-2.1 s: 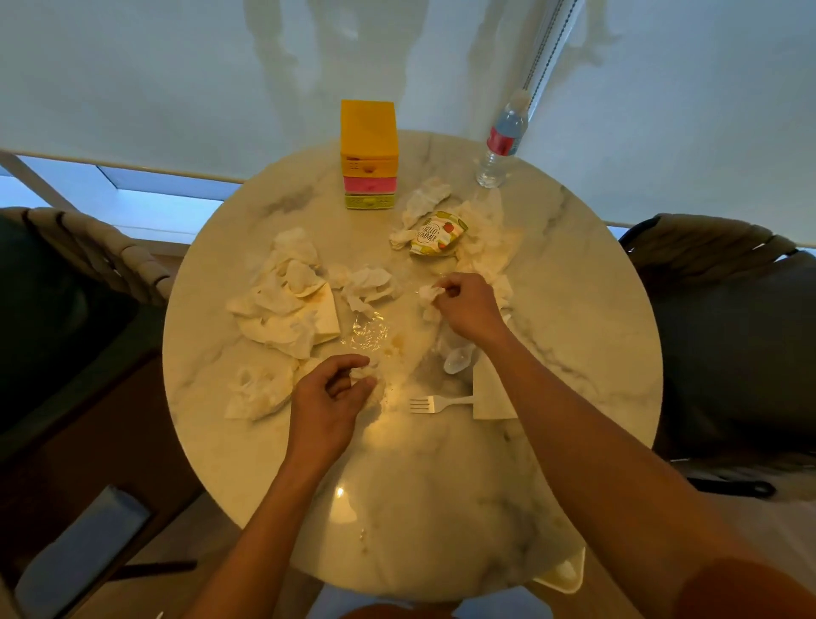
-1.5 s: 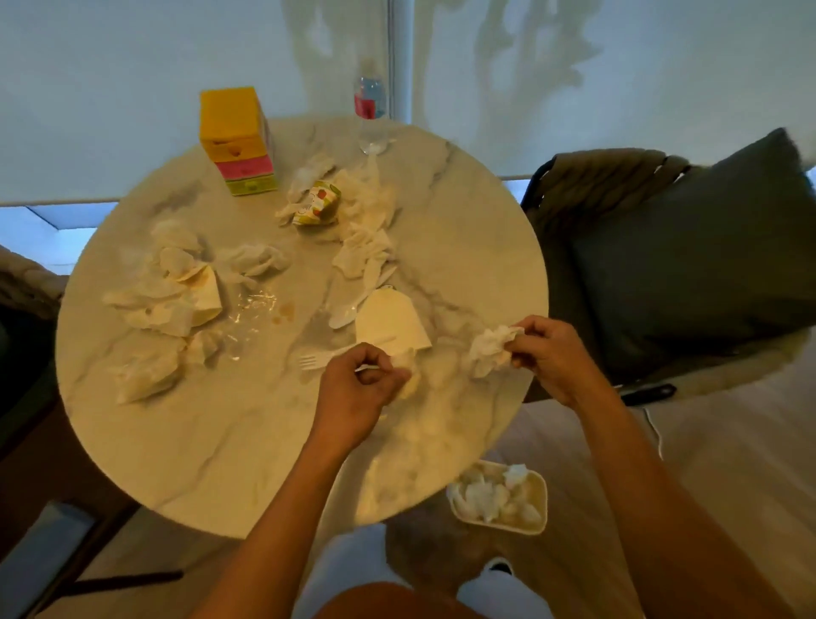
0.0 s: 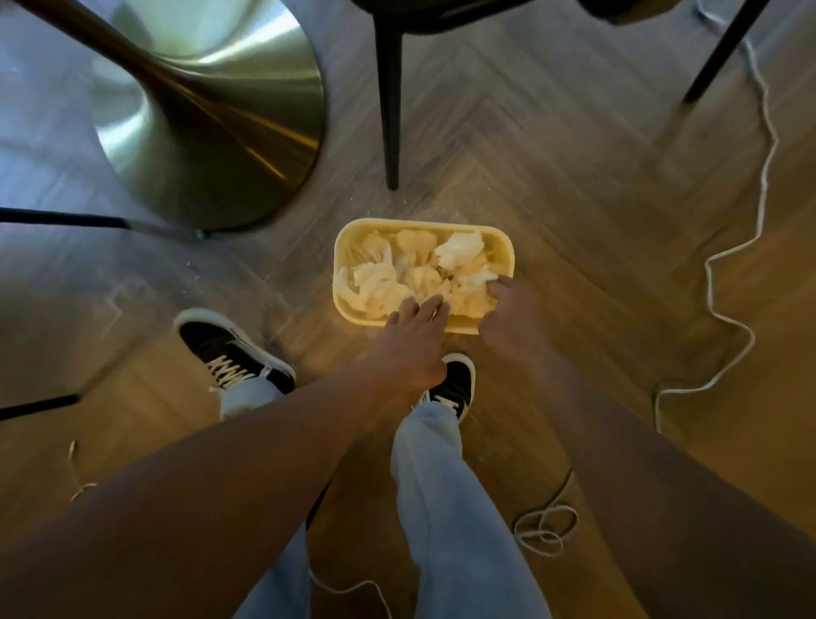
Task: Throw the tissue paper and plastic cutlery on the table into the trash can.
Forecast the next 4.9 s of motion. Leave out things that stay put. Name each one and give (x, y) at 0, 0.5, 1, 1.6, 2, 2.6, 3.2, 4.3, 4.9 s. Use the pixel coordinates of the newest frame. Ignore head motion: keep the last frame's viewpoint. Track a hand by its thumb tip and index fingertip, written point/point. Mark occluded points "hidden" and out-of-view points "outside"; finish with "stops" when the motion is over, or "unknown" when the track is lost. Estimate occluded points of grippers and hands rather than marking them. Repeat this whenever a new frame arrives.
crumpled white tissue: (472, 291) (463, 268) hidden hidden hidden hidden hidden hidden hidden
flattened white paper cup: hidden hidden hidden hidden hidden hidden hidden (488, 245) (406, 300)
left hand: (442, 362)/(445, 299) (434, 335)/(432, 310) unknown
right hand: (488, 319)/(485, 293) (488, 302)/(481, 274) (303, 95)/outside unknown

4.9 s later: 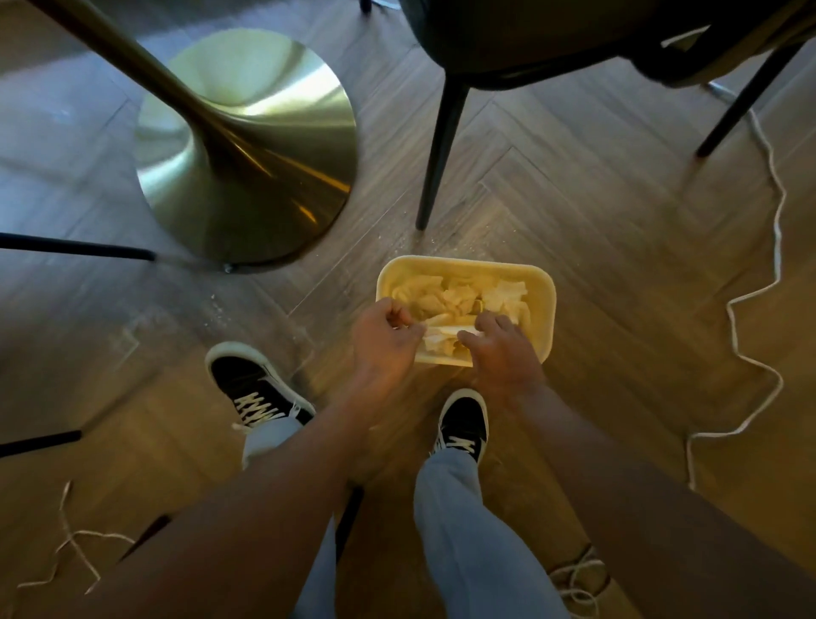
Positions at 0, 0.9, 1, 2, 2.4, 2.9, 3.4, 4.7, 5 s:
flattened white paper cup: (446, 336) (464, 327) stops
crumpled white tissue: hidden hidden hidden hidden hidden hidden hidden (503, 328) (493, 295)
left hand: (424, 323)/(415, 324) (385, 426)/(383, 390) (321, 494)/(313, 441) unknown
right hand: (484, 359)/(473, 350) (468, 360)/(452, 288) (450, 358)/(436, 259) unknown

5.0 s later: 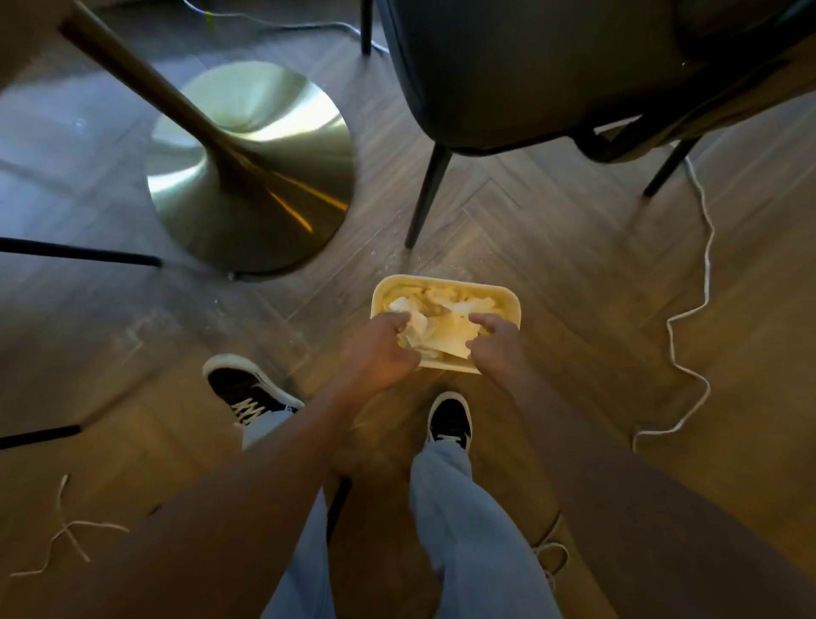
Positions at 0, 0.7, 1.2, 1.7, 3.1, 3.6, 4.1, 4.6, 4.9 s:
left hand: (416, 357)/(408, 313) (388, 370)/(391, 340) unknown
right hand: (472, 344)/(468, 314) (471, 348)/(451, 324) unknown

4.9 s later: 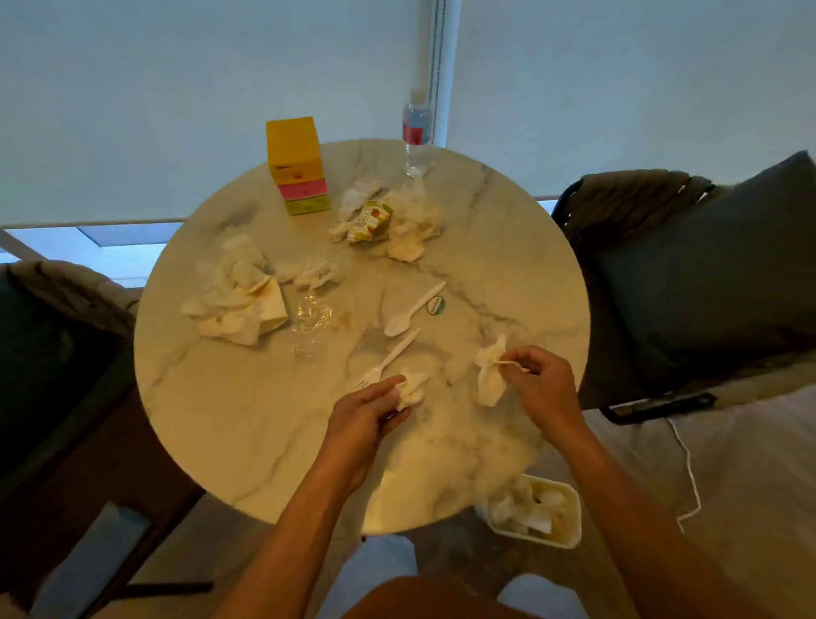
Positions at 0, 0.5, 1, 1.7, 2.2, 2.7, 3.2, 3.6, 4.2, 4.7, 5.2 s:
crumpled white tissue: (312, 273) (312, 273) (312, 273) (312, 273) (312, 273) (312, 273) (312, 273) (312, 273) (308, 286) (256, 359) (238, 398)
crumpled white tissue: (409, 389) (601, 512) (538, 517) (518, 499) hidden hidden hidden hidden hidden hidden hidden
crumpled white tissue: (491, 370) (631, 505) (575, 505) (562, 502) hidden hidden hidden hidden hidden hidden hidden
left hand: (398, 396)/(407, 381) (585, 523)/(599, 504) (552, 542)/(539, 516) (538, 525)/(528, 515) (554, 548)/(550, 537) (513, 569)/(516, 552) (352, 496)/(355, 482) (271, 424)/(276, 411) (258, 365)/(259, 349) (261, 370)/(252, 352) (231, 395)/(226, 388)
right hand: (501, 366)/(500, 363) (640, 519)/(628, 510) (578, 541)/(570, 523) (559, 531)/(548, 511) (580, 523)/(568, 506) (572, 507)/(554, 485) (399, 424)/(387, 411) (326, 329)/(310, 305) (318, 294)/(315, 283) (277, 361)/(264, 357) (250, 326)/(250, 328)

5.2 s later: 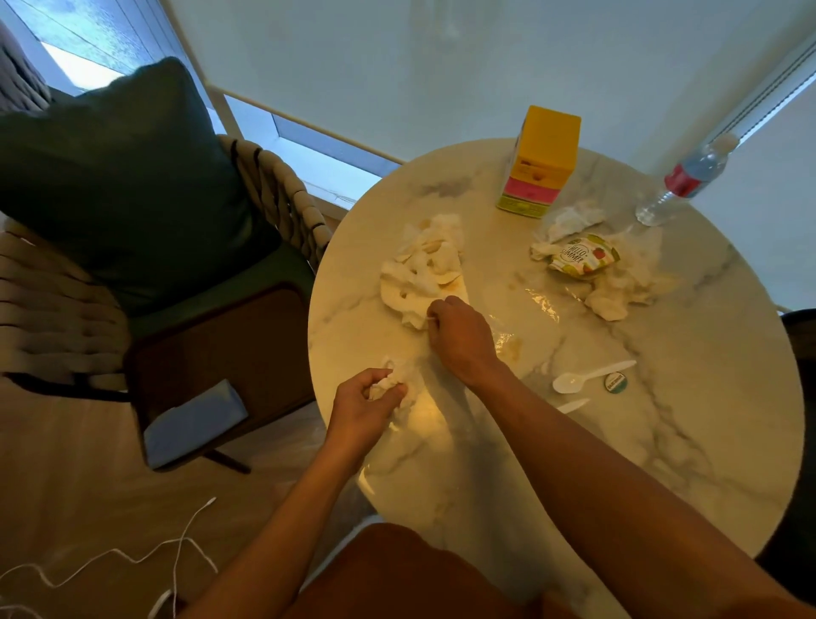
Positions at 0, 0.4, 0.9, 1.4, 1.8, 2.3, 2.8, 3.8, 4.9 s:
crumpled white tissue: (398, 382) (435, 398) (606, 536) outside outside outside (564, 607) hidden hidden
large crumpled white tissue: (411, 304) (514, 361) (686, 554) outside outside outside outside hidden hidden
left hand: (403, 382)/(399, 373) (447, 395)/(440, 384) (619, 554)/(613, 548) outside outside outside outside/(566, 591) outside (400, 350)/(401, 344)
right hand: (437, 318)/(432, 317) (536, 381)/(531, 373) (736, 607)/(713, 581) outside outside outside outside outside (440, 323)/(427, 303)

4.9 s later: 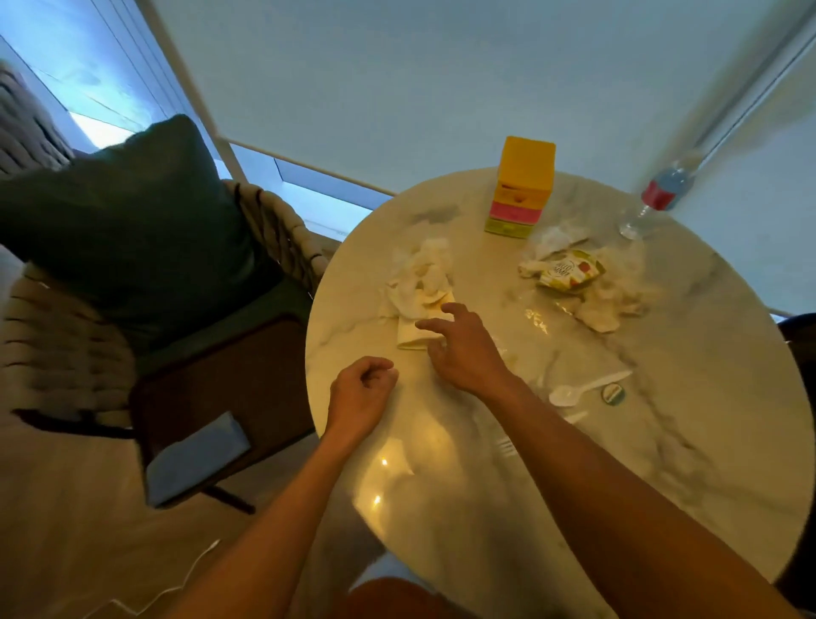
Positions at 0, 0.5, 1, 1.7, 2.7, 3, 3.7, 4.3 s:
crumpled white tissue: (405, 299) (383, 317) (379, 335) (422, 392) outside outside (565, 618) hidden
crumpled stained tissue: (433, 282) (433, 282) (436, 282) (542, 369) outside outside outside hidden
left hand: (394, 369)/(395, 363) (382, 337)/(369, 308) (371, 333)/(370, 321) (418, 392)/(409, 394) outside outside outside outside
right hand: (432, 341)/(419, 322) (391, 325)/(381, 330) (430, 281)/(444, 262) (560, 372)/(555, 364) outside outside outside outside

